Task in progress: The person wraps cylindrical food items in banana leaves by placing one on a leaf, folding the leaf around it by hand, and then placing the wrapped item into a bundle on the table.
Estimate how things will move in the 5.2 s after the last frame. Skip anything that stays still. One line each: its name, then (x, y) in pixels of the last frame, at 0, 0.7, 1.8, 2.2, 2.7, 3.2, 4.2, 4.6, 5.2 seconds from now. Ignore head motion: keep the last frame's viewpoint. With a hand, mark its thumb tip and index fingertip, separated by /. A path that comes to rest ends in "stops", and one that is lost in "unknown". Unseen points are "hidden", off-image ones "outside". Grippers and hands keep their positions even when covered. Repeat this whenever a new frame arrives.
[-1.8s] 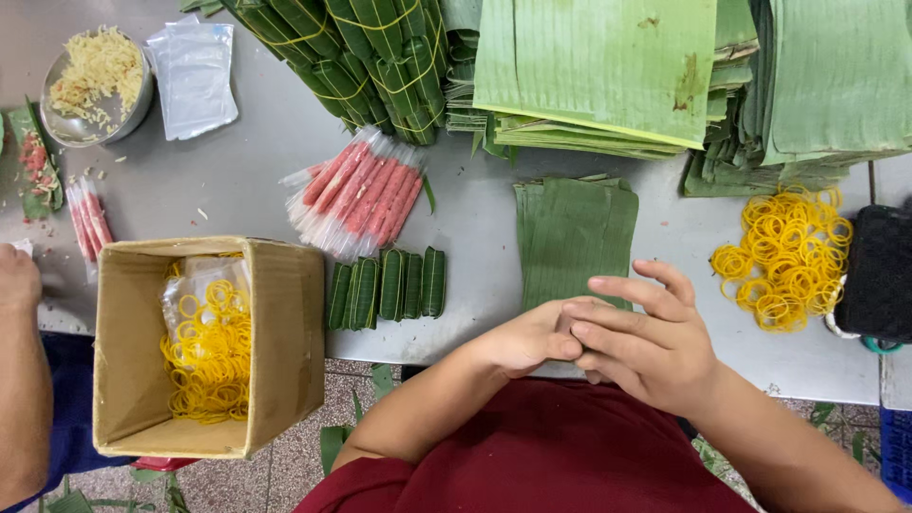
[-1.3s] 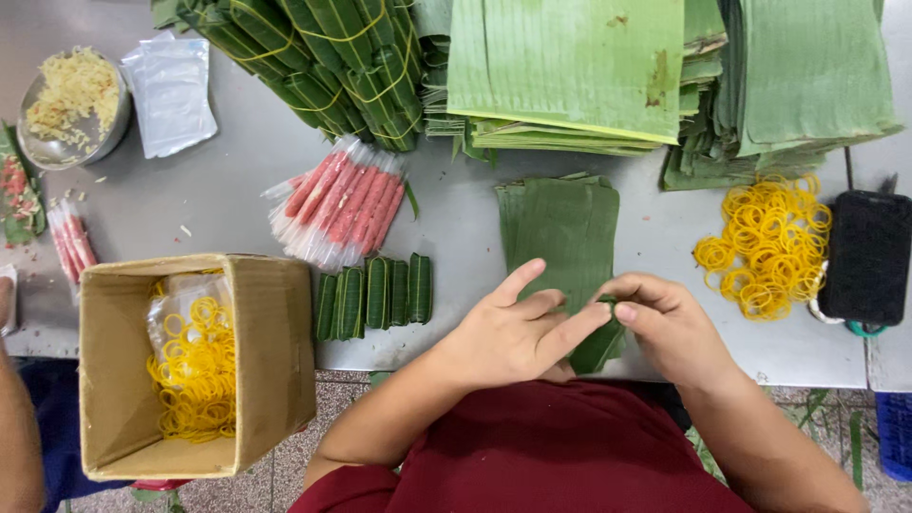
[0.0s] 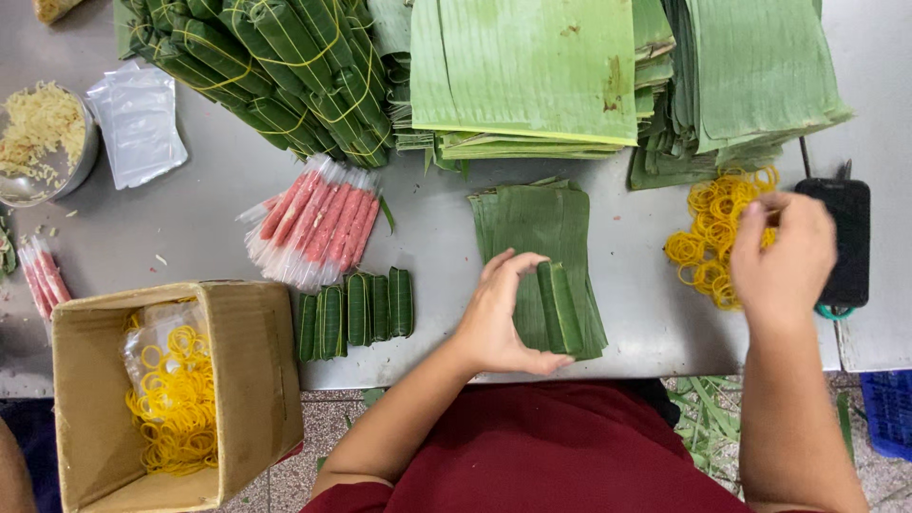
banana leaf wrapped roll: (559, 308) (505, 272) (544, 297) (474, 356) (409, 290) (410, 299) stops
large light green banana leaf: (523, 66) (523, 66) (523, 66) (523, 66) (594, 60) (524, 209) (262, 235) (571, 260) (546, 285)
yellow rubber band: (771, 217) (495, 277) (547, 295) hidden hidden hidden hidden hidden hidden
left hand: (562, 360)/(544, 260) (509, 327)/(470, 227) (545, 350)/(505, 247) (454, 405)/(447, 312) (434, 347)/(411, 292) (450, 231)/(456, 214) (278, 248)/(273, 228) (522, 301)/(526, 281) (544, 350)/(551, 293)
right hand: (749, 221)/(755, 218) (533, 340)/(535, 336) (557, 312)/(529, 278) (513, 279)/(504, 277) (609, 146)/(616, 117) (555, 270)/(546, 265) (793, 172)/(749, 179) (579, 283)/(570, 242) (557, 293)/(554, 258)

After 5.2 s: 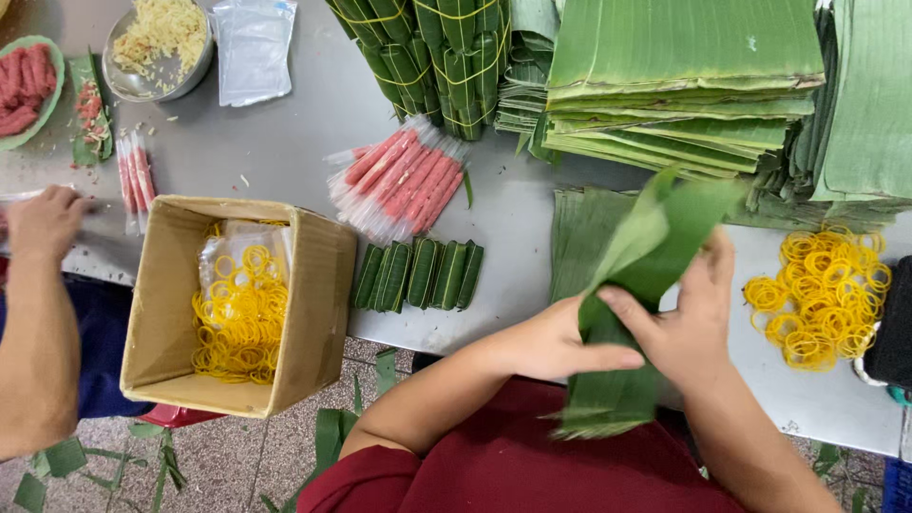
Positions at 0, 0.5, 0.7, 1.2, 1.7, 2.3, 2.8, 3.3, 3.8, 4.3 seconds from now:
large light green banana leaf: (637, 292) (600, 321) (593, 366) (637, 257) (608, 273) (621, 273) (619, 277) (627, 273) (620, 265) (614, 302)
pink sausage in plastic sleeve: hidden hidden hidden hidden hidden (584, 285) (603, 308) hidden hidden hidden
left hand: (615, 355)/(633, 302) (578, 289)/(600, 287) (607, 352)/(609, 338) (419, 167)/(415, 159) (402, 148)/(389, 146) (569, 280)/(584, 277) (581, 313)/(574, 306) (594, 298)/(605, 279) (587, 311)/(601, 293) (576, 353)/(583, 342)
right hand: (646, 303)/(650, 268) (600, 416)/(576, 354) (598, 353)/(612, 317) (626, 299)/(618, 279) (586, 325)/(571, 298) (630, 309)/(620, 317) (620, 318)/(632, 312) (618, 314)/(622, 296) (624, 293)/(625, 270) (610, 359)/(618, 310)

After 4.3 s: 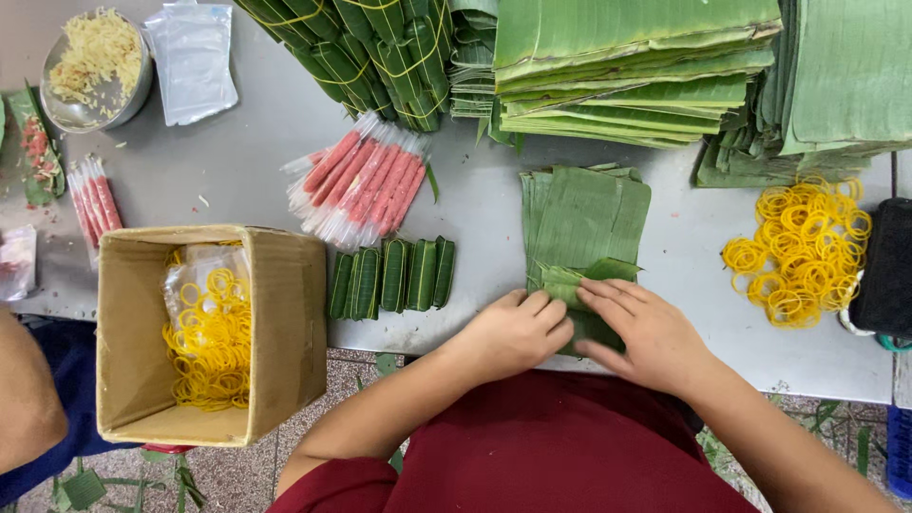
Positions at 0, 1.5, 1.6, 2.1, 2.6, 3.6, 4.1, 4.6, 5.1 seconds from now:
dark green banana leaf wrapper: (586, 235) (583, 272) (579, 264) (583, 235) (587, 192) (598, 286) (580, 314) (577, 297) (612, 334)
left hand: (549, 340)/(553, 328) (572, 276)/(571, 260) (575, 269)/(574, 255) (575, 241)/(577, 221) (579, 212)/(575, 168) (571, 324)/(576, 226) (579, 340)/(594, 263) (583, 333)/(596, 266) (594, 369)/(620, 274)
right hand: (583, 342)/(584, 292) (586, 287)/(588, 263) (588, 280)/(588, 256) (593, 256)/(594, 228) (594, 215)/(597, 178) (592, 335)/(600, 237) (570, 349)/(566, 297) (587, 332)/(586, 285) (638, 283)/(620, 277)

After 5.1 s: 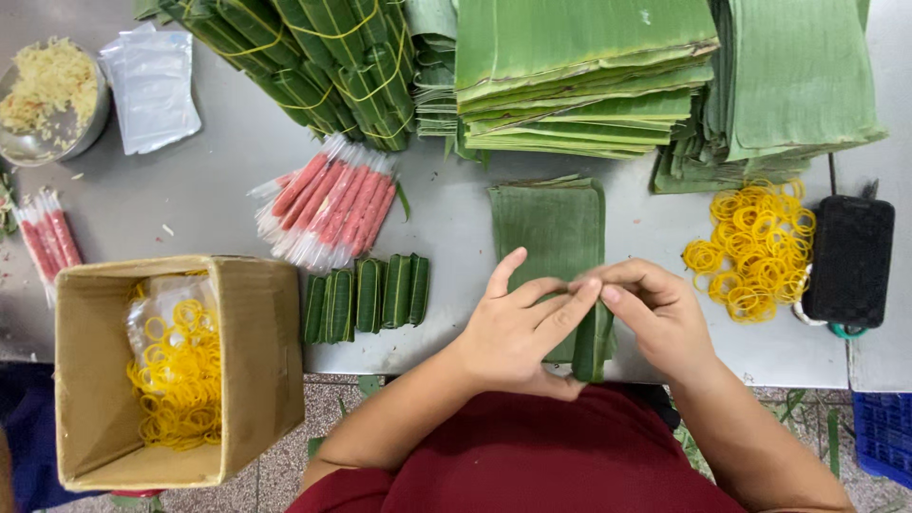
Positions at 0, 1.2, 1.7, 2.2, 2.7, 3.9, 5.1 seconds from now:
dark green banana leaf wrapper: (591, 339) (579, 305) (525, 272) (446, 243) (547, 296) (430, 302) (430, 302)
large green banana leaf: (586, 38) (586, 38) (586, 38) (586, 38) (586, 38) (558, 20) (555, 122)
yellow rubber band: hidden (643, 249) (540, 298) (502, 296) (545, 294) hidden hidden
left hand: (577, 375)/(596, 281) (574, 363)/(561, 252) (543, 331)/(511, 231) (455, 283)/(457, 219) (560, 345)/(513, 247) (387, 348)/(386, 289) (460, 189)/(486, 166)
right hand: (613, 288)/(596, 282) (659, 252)/(659, 252) (571, 343)/(567, 337) (569, 374)/(561, 375) (570, 329)/(535, 301) (570, 59)/(566, 56) (665, 171)/(676, 126)

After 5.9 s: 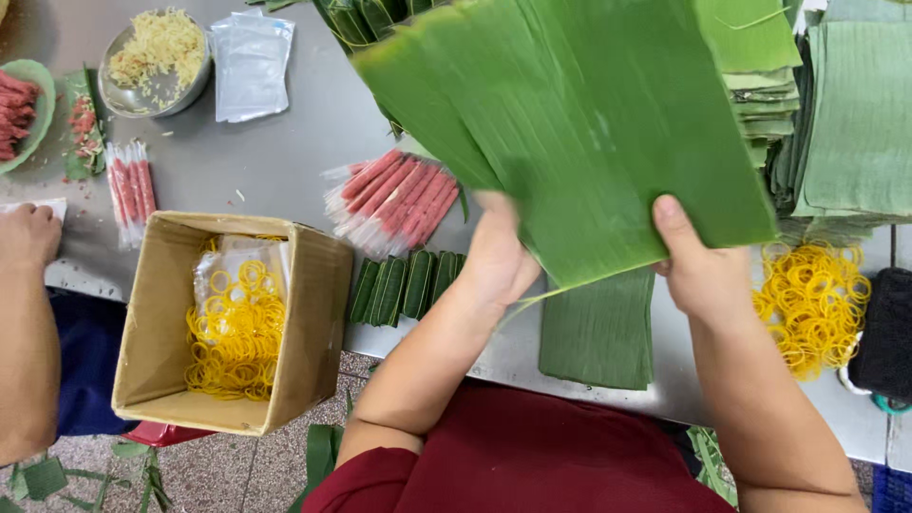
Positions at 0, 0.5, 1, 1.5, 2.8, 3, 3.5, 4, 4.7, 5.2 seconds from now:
large green banana leaf: (577, 143) (506, 146) (285, 165) (584, 346) (596, 282) (594, 286) (597, 287) (596, 281) (595, 265) (580, 302)
torn banana leaf strip: hidden hidden (752, 78) (695, 94) stops
pink sausage in plastic sleeve: hidden hidden hidden hidden (407, 151) (521, 244) (593, 320) (593, 311) hidden hidden
left hand: (517, 185)/(545, 160) (496, 217)/(509, 190) (367, 214)/(378, 184) (555, 288)/(591, 295) (402, 153)/(388, 154) (527, 256)/(523, 243) (564, 312)/(545, 317) (578, 343)/(589, 312) (585, 284)/(582, 270) (566, 375)/(570, 362)
right hand: (670, 210)/(668, 199) (639, 228)/(623, 209) (755, 105)/(735, 121) (591, 368)/(566, 323) (570, 347)/(569, 310) (589, 336)/(583, 297) (625, 331)/(634, 348) (609, 345)/(606, 317) (603, 297)/(604, 276) (595, 334)/(594, 303)

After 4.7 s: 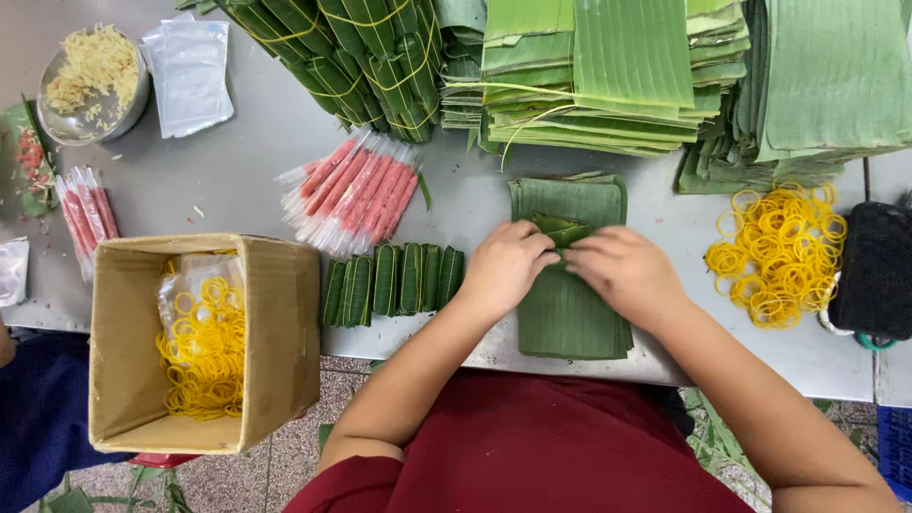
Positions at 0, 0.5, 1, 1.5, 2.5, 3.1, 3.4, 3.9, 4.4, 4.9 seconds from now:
large green banana leaf: (561, 239) (549, 281) (574, 269) hidden hidden hidden hidden hidden hidden hidden
dark green banana leaf wrapper: (570, 299) (570, 299) (572, 285) (571, 283) (563, 187) (565, 264) (583, 281) (584, 284) (580, 321) (607, 323)
left hand: (553, 261)/(549, 247) (542, 357)/(543, 343) (562, 286)/(560, 275) (561, 296)/(561, 274) (546, 222)/(552, 190) (572, 281)/(578, 242) (580, 291)/(584, 247) (593, 315)/(583, 240) (578, 298)/(617, 303) (587, 350)/(622, 279)
right hand: (573, 272)/(571, 250) (567, 311)/(562, 280) (582, 295)/(587, 273) (580, 298)/(580, 270) (570, 229)/(574, 190) (593, 297)/(599, 230) (579, 329)/(573, 268) (590, 319)/(584, 258) (580, 315)/(585, 291) (628, 295)/(618, 278)

